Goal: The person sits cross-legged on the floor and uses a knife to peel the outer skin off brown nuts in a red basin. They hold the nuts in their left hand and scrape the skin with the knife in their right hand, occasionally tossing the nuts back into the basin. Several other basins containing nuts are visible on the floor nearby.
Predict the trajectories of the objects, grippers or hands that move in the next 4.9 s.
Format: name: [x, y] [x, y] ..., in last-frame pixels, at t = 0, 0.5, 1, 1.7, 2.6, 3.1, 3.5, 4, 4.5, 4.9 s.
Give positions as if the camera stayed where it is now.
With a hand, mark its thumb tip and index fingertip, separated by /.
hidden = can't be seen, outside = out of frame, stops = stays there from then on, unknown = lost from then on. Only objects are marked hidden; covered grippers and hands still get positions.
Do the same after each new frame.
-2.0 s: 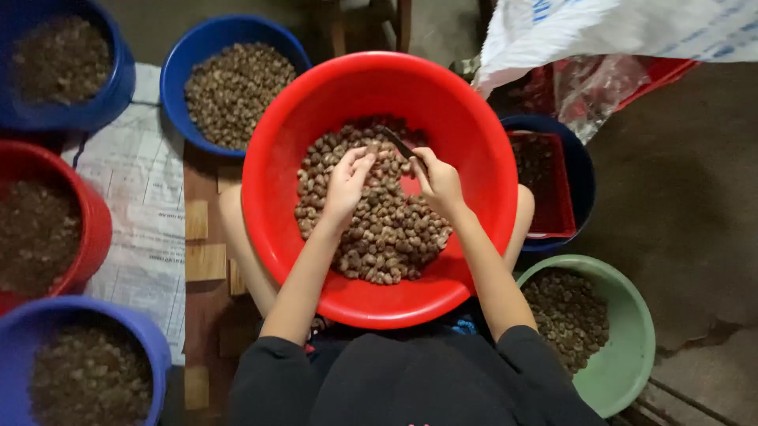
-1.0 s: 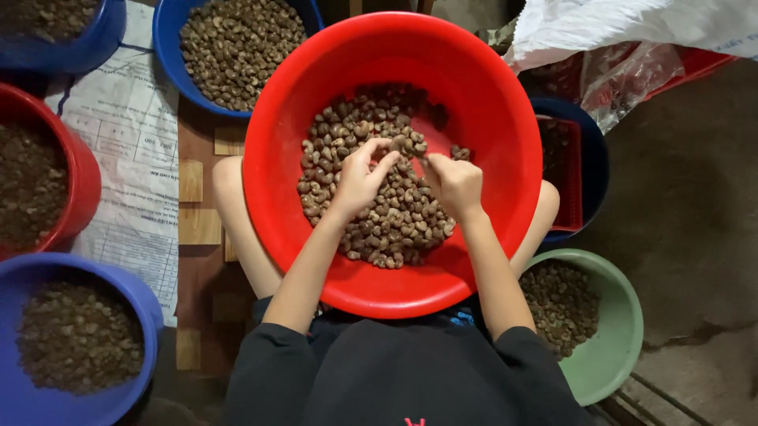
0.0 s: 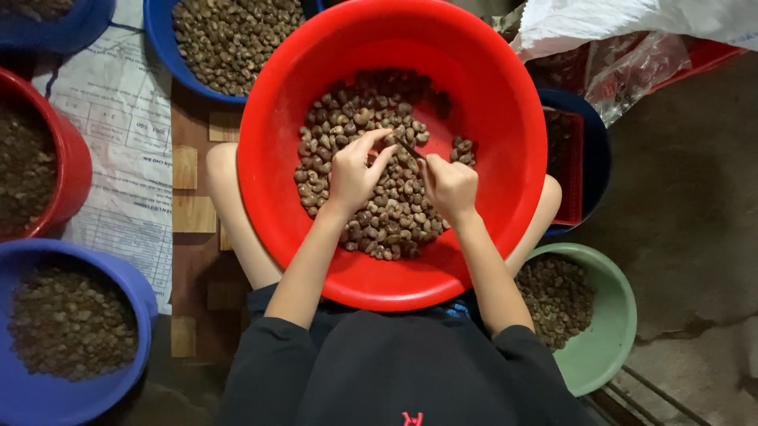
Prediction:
small dark-bladed knife: [413, 151] [424, 146] [414, 161] [617, 149] [456, 136] [435, 141] [431, 143] [444, 138] [443, 143] [428, 153]
brown cashew nut: [390, 138] [408, 162] [398, 150] hidden hidden hidden hidden hidden hidden hidden
brown cashew nut: hidden hidden hidden hidden [429, 147] [403, 141] [400, 144] [422, 158] [416, 146] [406, 144]
left hand: [393, 146]/[391, 130] [411, 169]/[414, 156] [394, 161]/[398, 153] [423, 194]/[421, 178] [427, 153]/[432, 150] [408, 155]/[400, 138] [401, 157]/[394, 139] [424, 169]/[420, 150] [410, 153]/[422, 155] [412, 153]/[409, 141]
right hand: [421, 161]/[428, 165] [419, 158]/[417, 167] [421, 160]/[423, 163] [598, 128]/[638, 132] [442, 143]/[444, 144] [440, 153]/[441, 149] [434, 155]/[441, 154] [428, 152]/[434, 163] [435, 149]/[432, 154] [430, 160]/[437, 163]

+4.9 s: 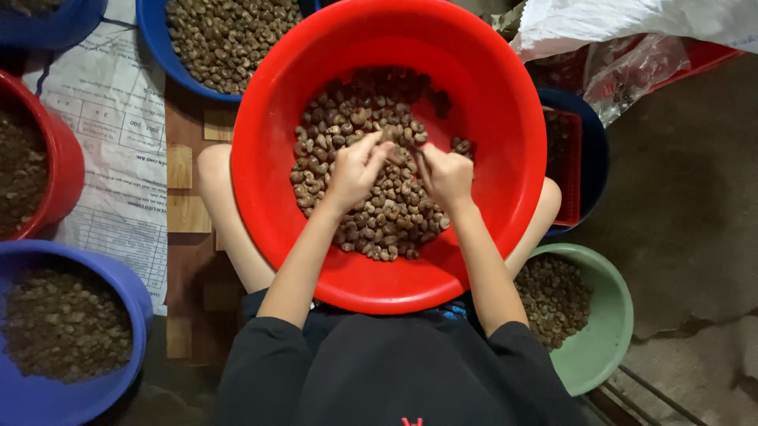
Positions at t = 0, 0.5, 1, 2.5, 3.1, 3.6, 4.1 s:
small dark-bladed knife: [415, 146] [429, 137] [428, 143] [586, 102] [572, 100] [541, 109] [528, 117]
brown cashew nut: [390, 136] [404, 155] [397, 145] hidden hidden hidden hidden
left hand: [395, 145]/[393, 133] [401, 165]/[399, 146] [402, 153]/[399, 146] [419, 199]/[403, 174] [453, 207]/[450, 215] [404, 147]/[381, 99] [407, 246]/[391, 217]
right hand: [417, 153]/[424, 156] [414, 143]/[418, 159] [427, 149]/[417, 156] [565, 89]/[602, 91] [556, 97]/[554, 91] [528, 96]/[538, 81] [517, 100]/[515, 96]

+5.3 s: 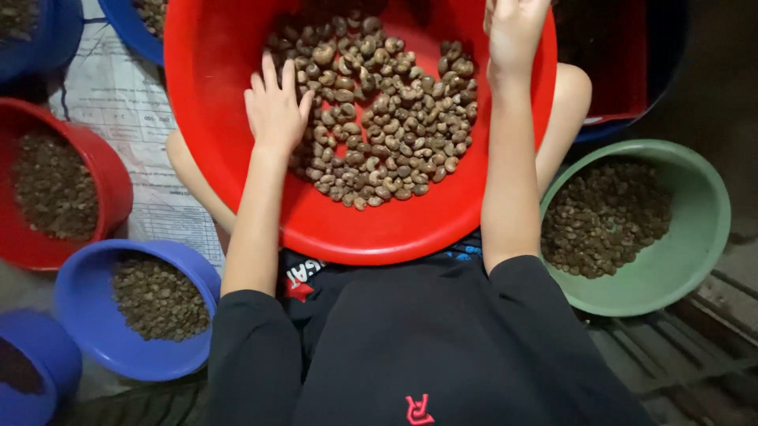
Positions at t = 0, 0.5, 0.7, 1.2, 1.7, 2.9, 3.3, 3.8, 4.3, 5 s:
small dark-bladed knife: hidden hidden outside [388, 31] [383, 49] [377, 63] [376, 72] [379, 54] [369, 60] [362, 67]
brown cashew nut: hidden [392, 150] [392, 113] [358, 70] [355, 82] [337, 75] [357, 91] [358, 84] [318, 71] [347, 100]
left hand: [309, 91]/[285, 60] [394, 161]/[382, 155] [385, 118]/[397, 106] [360, 91]/[358, 62] [351, 95]/[365, 88] [335, 98]/[332, 77] [356, 110]/[350, 87] [357, 98]/[352, 82] [323, 82]/[312, 67] [355, 114]/[348, 92]
right hand: outside/[509, 4] outside/[503, 1] outside [363, 69]/[374, 46] [365, 75]/[372, 68] [389, 76]/[398, 75] [354, 89]/[368, 91] [363, 78]/[366, 77] [380, 75]/[402, 81] [359, 87]/[370, 107]

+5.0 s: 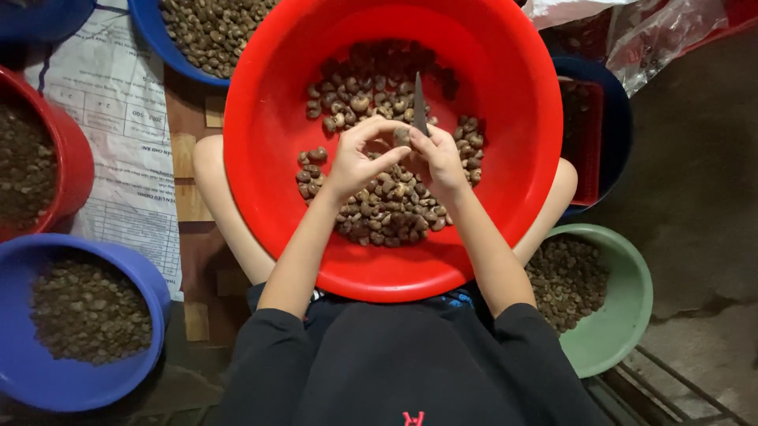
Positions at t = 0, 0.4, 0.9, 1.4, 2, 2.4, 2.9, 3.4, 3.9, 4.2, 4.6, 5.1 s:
small dark-bladed knife: [419, 112] [426, 123] [432, 108] [599, 106] [433, 113] [405, 124] [412, 122] [433, 106] [437, 118] [427, 115] [431, 116] [421, 115]
brown cashew nut: [402, 136] [394, 123] [414, 132] hidden hidden hidden hidden hidden hidden hidden hidden hidden
brown cashew nut: hidden hidden hidden hidden [408, 121] [386, 111] [390, 111] [419, 130] [411, 135] [400, 114] [411, 136] [394, 120]
left hand: [408, 149]/[408, 130] [391, 134]/[397, 126] [407, 148]/[413, 138] [391, 177]/[387, 178] [403, 128]/[398, 107] [384, 118]/[389, 105] [387, 119]/[387, 102] [412, 140]/[419, 133] [404, 137]/[416, 142] [394, 125]/[403, 124] [410, 148]/[410, 133] [399, 135]/[397, 125]
right hand: [412, 128]/[417, 146] [425, 128]/[436, 128] [410, 132]/[413, 121] [581, 97]/[595, 87] [411, 125]/[418, 128] [411, 137]/[424, 140] [418, 130]/[428, 129] [425, 117]/[426, 140] [419, 132]/[417, 131] [426, 127]/[436, 131] [412, 125]/[419, 139] [417, 126]/[411, 132]

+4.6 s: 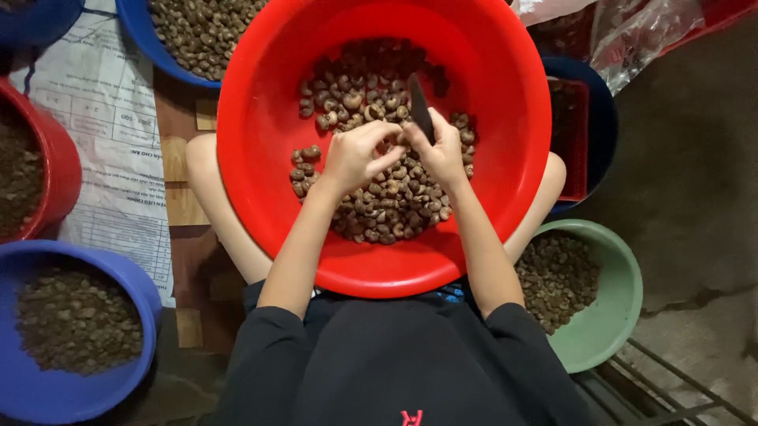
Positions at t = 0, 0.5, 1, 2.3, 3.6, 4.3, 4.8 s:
small dark-bladed knife: [420, 114] [410, 113] [424, 115] [401, 112] [410, 117] [412, 104] [417, 103]
brown cashew nut: [402, 134] [384, 117] [394, 129] hidden hidden hidden hidden
brown cashew nut: hidden hidden hidden [373, 113] [375, 103] [394, 118] [390, 121]
left hand: [401, 145]/[400, 131] [389, 133]/[387, 123] [395, 140]/[387, 128] [373, 123]/[381, 110] [374, 114]/[382, 121] [391, 132]/[387, 115] [393, 132]/[390, 115]
right hand: [402, 123]/[410, 136] [407, 123]/[402, 129] [408, 124]/[413, 123] [407, 125]/[407, 117] [413, 123]/[413, 121] [415, 116]/[422, 123] [404, 115]/[405, 128]

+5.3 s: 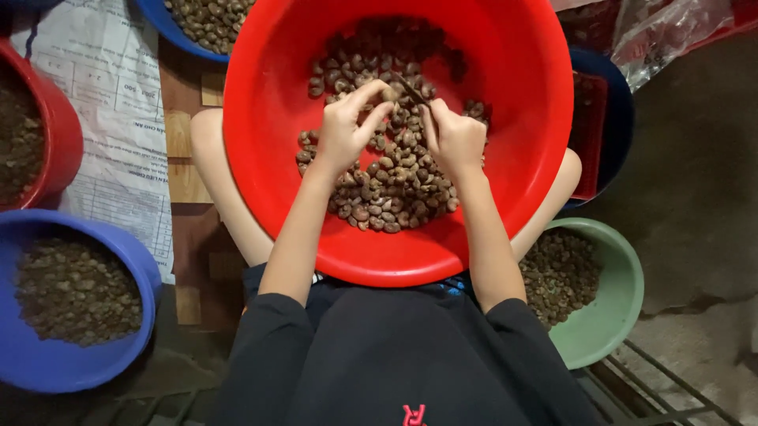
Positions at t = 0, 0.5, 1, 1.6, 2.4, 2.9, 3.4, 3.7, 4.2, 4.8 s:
small dark-bladed knife: [417, 97] [421, 91] [430, 91] [643, 103] [419, 95] [423, 97] [445, 95] [440, 99] [429, 91] [429, 99]
brown cashew nut: [392, 92] [403, 104] [415, 118] hidden hidden hidden hidden hidden hidden hidden
brown cashew nut: hidden hidden hidden hidden [401, 79] [409, 83] [420, 118] [418, 107] [412, 101] [407, 99]
left hand: [393, 107]/[393, 91] [404, 114]/[409, 102] [407, 126]/[417, 119] [365, 95]/[361, 70] [402, 93]/[408, 86] [407, 100]/[407, 86] [423, 135]/[420, 113] [413, 117]/[411, 104] [403, 115]/[403, 102] [401, 111]/[404, 100]
right hand: [421, 108]/[434, 119] [416, 107]/[412, 122] [423, 106]/[426, 113] [644, 80]/[676, 105] [428, 104]/[431, 108] [428, 106]/[437, 110] [426, 109]/[427, 118] [425, 107]/[428, 112] [431, 108]/[439, 116] [426, 110]/[438, 120]

